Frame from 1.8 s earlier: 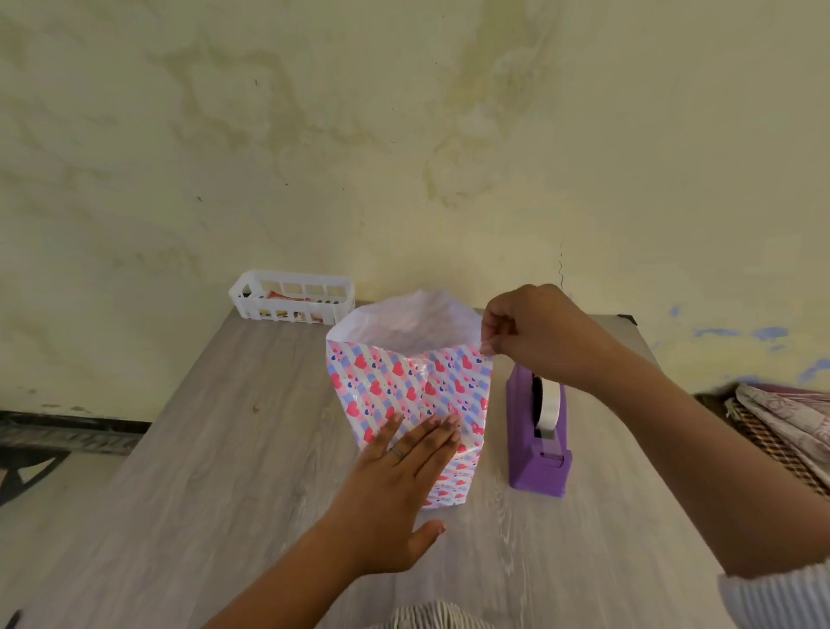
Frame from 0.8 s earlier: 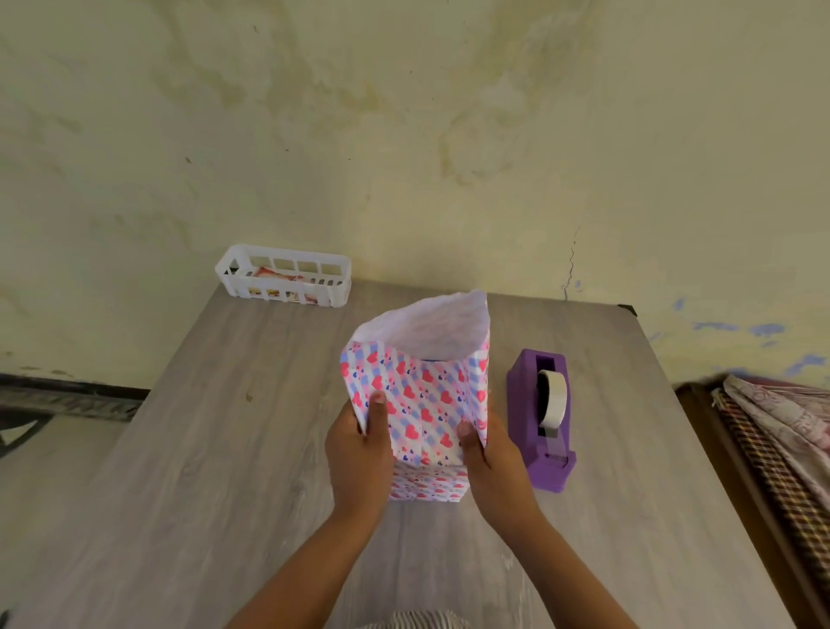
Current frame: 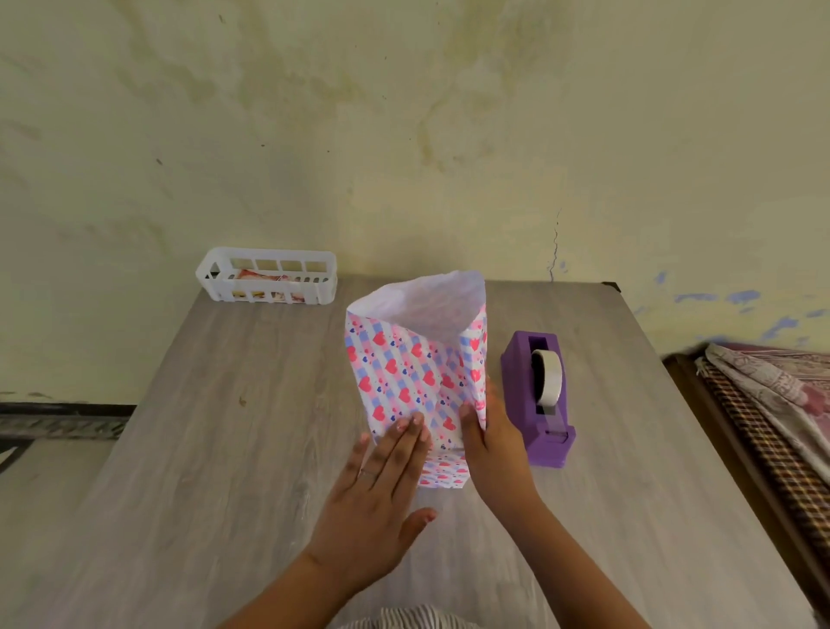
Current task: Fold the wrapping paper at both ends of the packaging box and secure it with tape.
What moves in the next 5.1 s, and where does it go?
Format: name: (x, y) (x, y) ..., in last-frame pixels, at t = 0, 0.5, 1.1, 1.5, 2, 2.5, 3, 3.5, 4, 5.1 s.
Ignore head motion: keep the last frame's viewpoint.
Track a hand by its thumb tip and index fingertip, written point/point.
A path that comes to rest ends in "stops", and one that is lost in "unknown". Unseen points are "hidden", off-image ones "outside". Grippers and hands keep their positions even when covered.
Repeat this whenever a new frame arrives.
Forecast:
box wrapped in heart-patterned paper: (421, 383) (435, 363) (446, 358) (448, 352) (445, 351) (445, 351) (442, 352) (433, 354) (441, 358) (445, 358)
piece of clear tape: hidden hidden hidden hidden hidden (560, 447) (568, 468) (460, 335) (442, 328) hidden
left hand: (435, 500)/(417, 429) (478, 467)/(427, 398) (509, 443)/(439, 389) (520, 427)/(460, 358) (519, 425)/(465, 376) (511, 436)/(475, 352) (506, 442)/(463, 369) (512, 440)/(458, 374) (520, 440)/(457, 373) (522, 452)/(460, 376)
right hand: (459, 401)/(470, 377) (470, 389)/(477, 368) (571, 355)/(555, 358) (556, 417)/(554, 429) (562, 422)/(559, 421) (555, 456)/(557, 443) (573, 476)/(566, 482) (470, 318)/(456, 324) (449, 310)/(448, 320) (455, 305)/(451, 303)

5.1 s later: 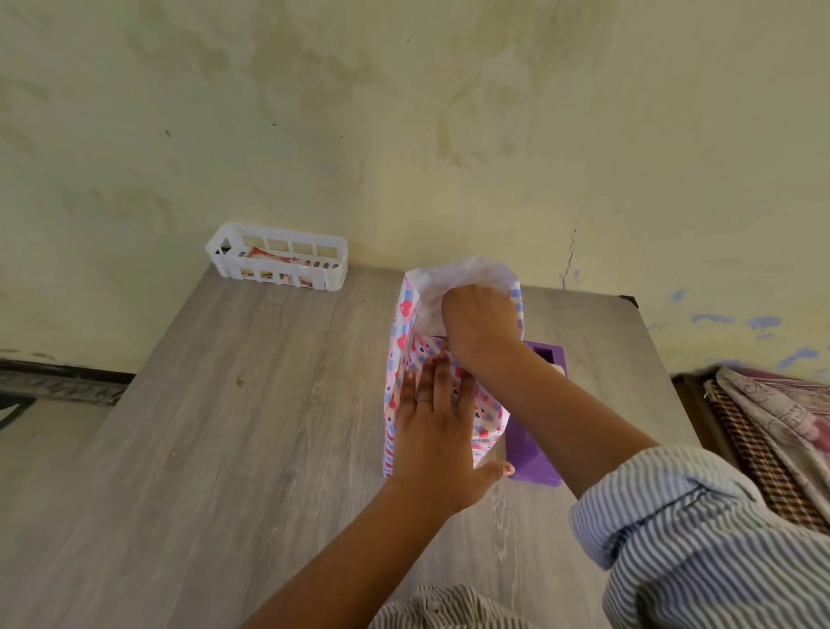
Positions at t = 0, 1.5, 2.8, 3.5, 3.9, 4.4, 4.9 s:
left hand: (514, 472)/(457, 384) (525, 454)/(469, 352) (474, 360)/(471, 298) (461, 271)/(459, 279) (449, 281)/(452, 290) (448, 311)/(454, 321) (457, 360)/(465, 340)
right hand: (459, 311)/(455, 308) (506, 367)/(515, 377) (499, 439)/(492, 414) (438, 443)/(452, 366) (405, 449)/(438, 360) (420, 412)/(431, 352) (442, 397)/(433, 357)

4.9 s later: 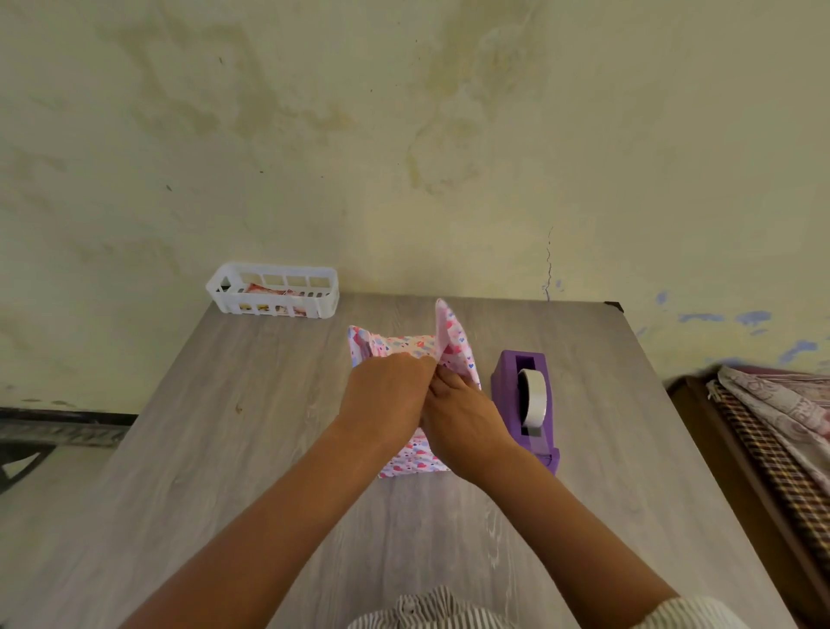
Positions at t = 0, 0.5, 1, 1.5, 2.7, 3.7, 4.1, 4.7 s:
box wrapped in heart-patterned paper: (415, 386) (418, 374) (415, 355) (415, 362) (418, 382) (430, 391) stops
left hand: (425, 368)/(433, 349) (390, 440)/(409, 413) (445, 411)/(420, 372) (453, 416)/(426, 370) (411, 452)/(424, 405) (418, 385)/(427, 298) (413, 385)/(424, 328) (407, 398)/(412, 359)
right hand: (418, 406)/(409, 370) (463, 442)/(460, 407) (474, 429)/(457, 387) (441, 283)/(430, 283) (444, 395)/(442, 397) (438, 407)/(451, 361) (454, 354)/(447, 302) (457, 410)/(435, 323)

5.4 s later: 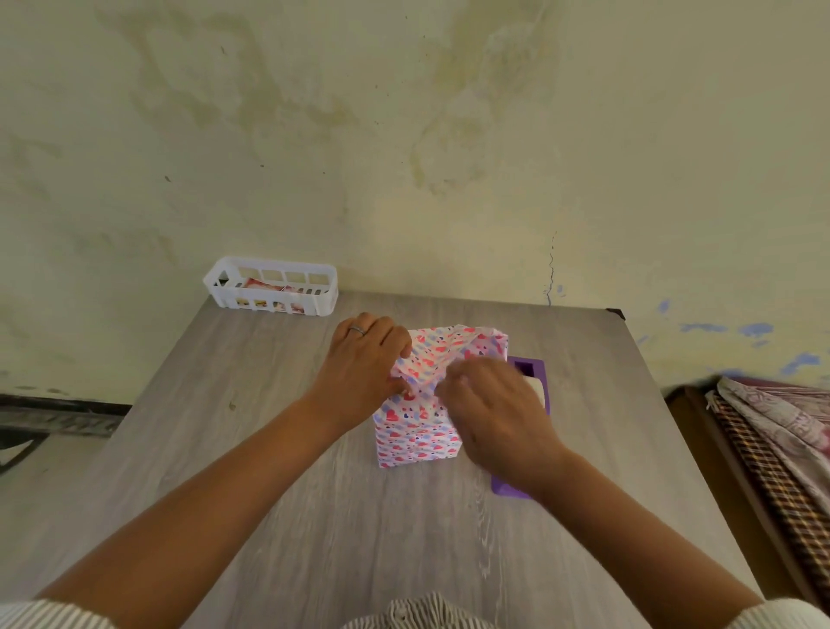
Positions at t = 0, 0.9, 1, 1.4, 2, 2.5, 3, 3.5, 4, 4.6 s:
left hand: (402, 397)/(395, 359) (428, 348)/(424, 343) (428, 350)/(430, 343) (437, 381)/(438, 352) (435, 391)/(442, 365) (394, 454)/(409, 418) (429, 417)/(459, 368) (437, 432)/(456, 370) (438, 433)/(454, 370) (436, 417)/(451, 364)
right hand: (442, 402)/(437, 382) (386, 417)/(393, 362) (399, 414)/(397, 356) (418, 408)/(407, 352) (440, 400)/(454, 386) (476, 428)/(475, 406) (504, 405)/(517, 389) (527, 450)/(533, 459) (545, 456)/(547, 455) (540, 471)/(534, 474)

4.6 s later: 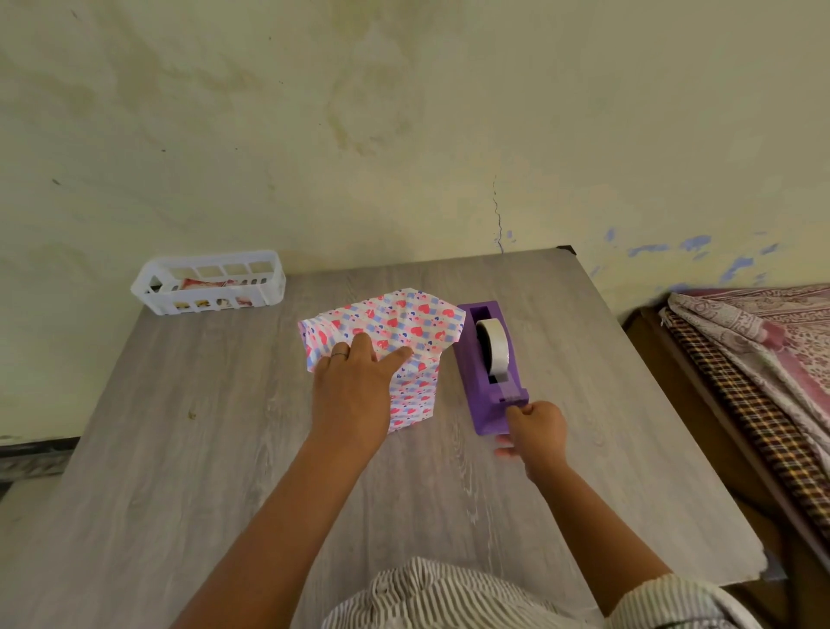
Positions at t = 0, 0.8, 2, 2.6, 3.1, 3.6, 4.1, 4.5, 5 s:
box wrapped in heart-patterned paper: (388, 354) (386, 351) (380, 355) (378, 354) (377, 351) (368, 348) (386, 367) (388, 393) (383, 419)
piece of clear tape: (514, 405) (419, 378) (399, 386) (399, 383) (396, 380) (401, 388) hidden hidden hidden
left hand: (398, 385)/(405, 329) (382, 388)/(387, 356) (394, 370)/(392, 330) (395, 369)/(396, 332) (394, 371)/(393, 328) (396, 362)/(384, 328) (348, 374)/(365, 343) (358, 354)/(342, 341) (383, 305)/(374, 296)
right hand: (512, 415)/(506, 419) (420, 372)/(416, 386) (405, 375)/(407, 395) (406, 372)/(404, 397) (405, 373)/(401, 393) (406, 385)/(423, 418) (440, 284)/(423, 295) (406, 385)/(432, 383) (387, 380)/(407, 353)

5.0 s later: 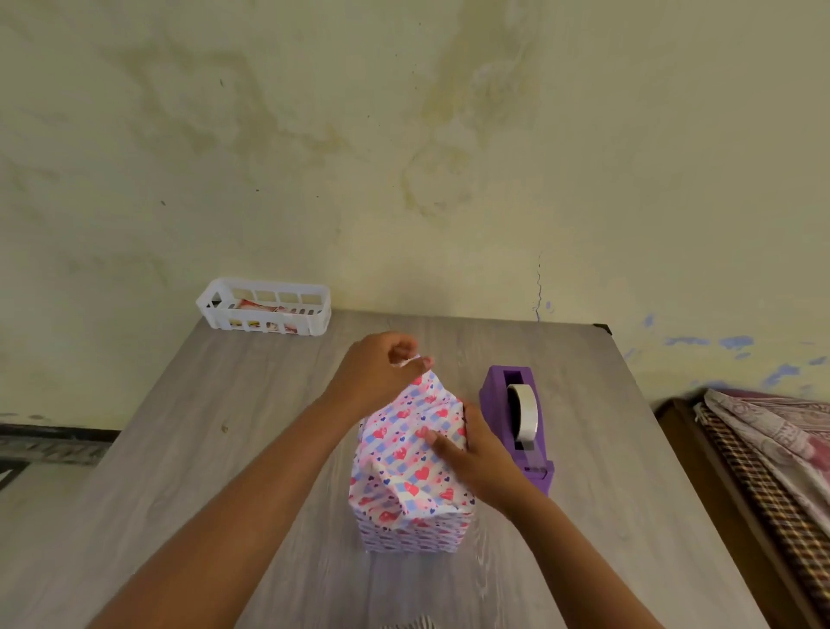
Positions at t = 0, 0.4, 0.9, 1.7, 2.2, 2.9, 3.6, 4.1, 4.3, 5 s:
box wrapped in heart-patterned paper: (412, 464) (417, 465) (422, 454) (418, 464) (415, 470) (417, 474) (416, 473) (414, 471) (416, 473) (413, 482)
left hand: (430, 355)/(422, 345) (419, 357)/(416, 362) (401, 413)/(377, 378) (390, 418)/(396, 406) (396, 419)/(392, 422) (397, 422)/(395, 424) (383, 422)/(377, 397) (375, 428)/(378, 403) (380, 427)/(381, 412) (405, 412)/(412, 412)
right hand: (422, 427)/(443, 403) (429, 435)/(447, 409) (429, 405)/(435, 351) (422, 380)/(408, 372) (427, 380)/(416, 380) (421, 372)/(422, 366) (411, 371)/(405, 378) (433, 413)/(440, 394) (436, 411)/(442, 404) (416, 418)/(430, 403)

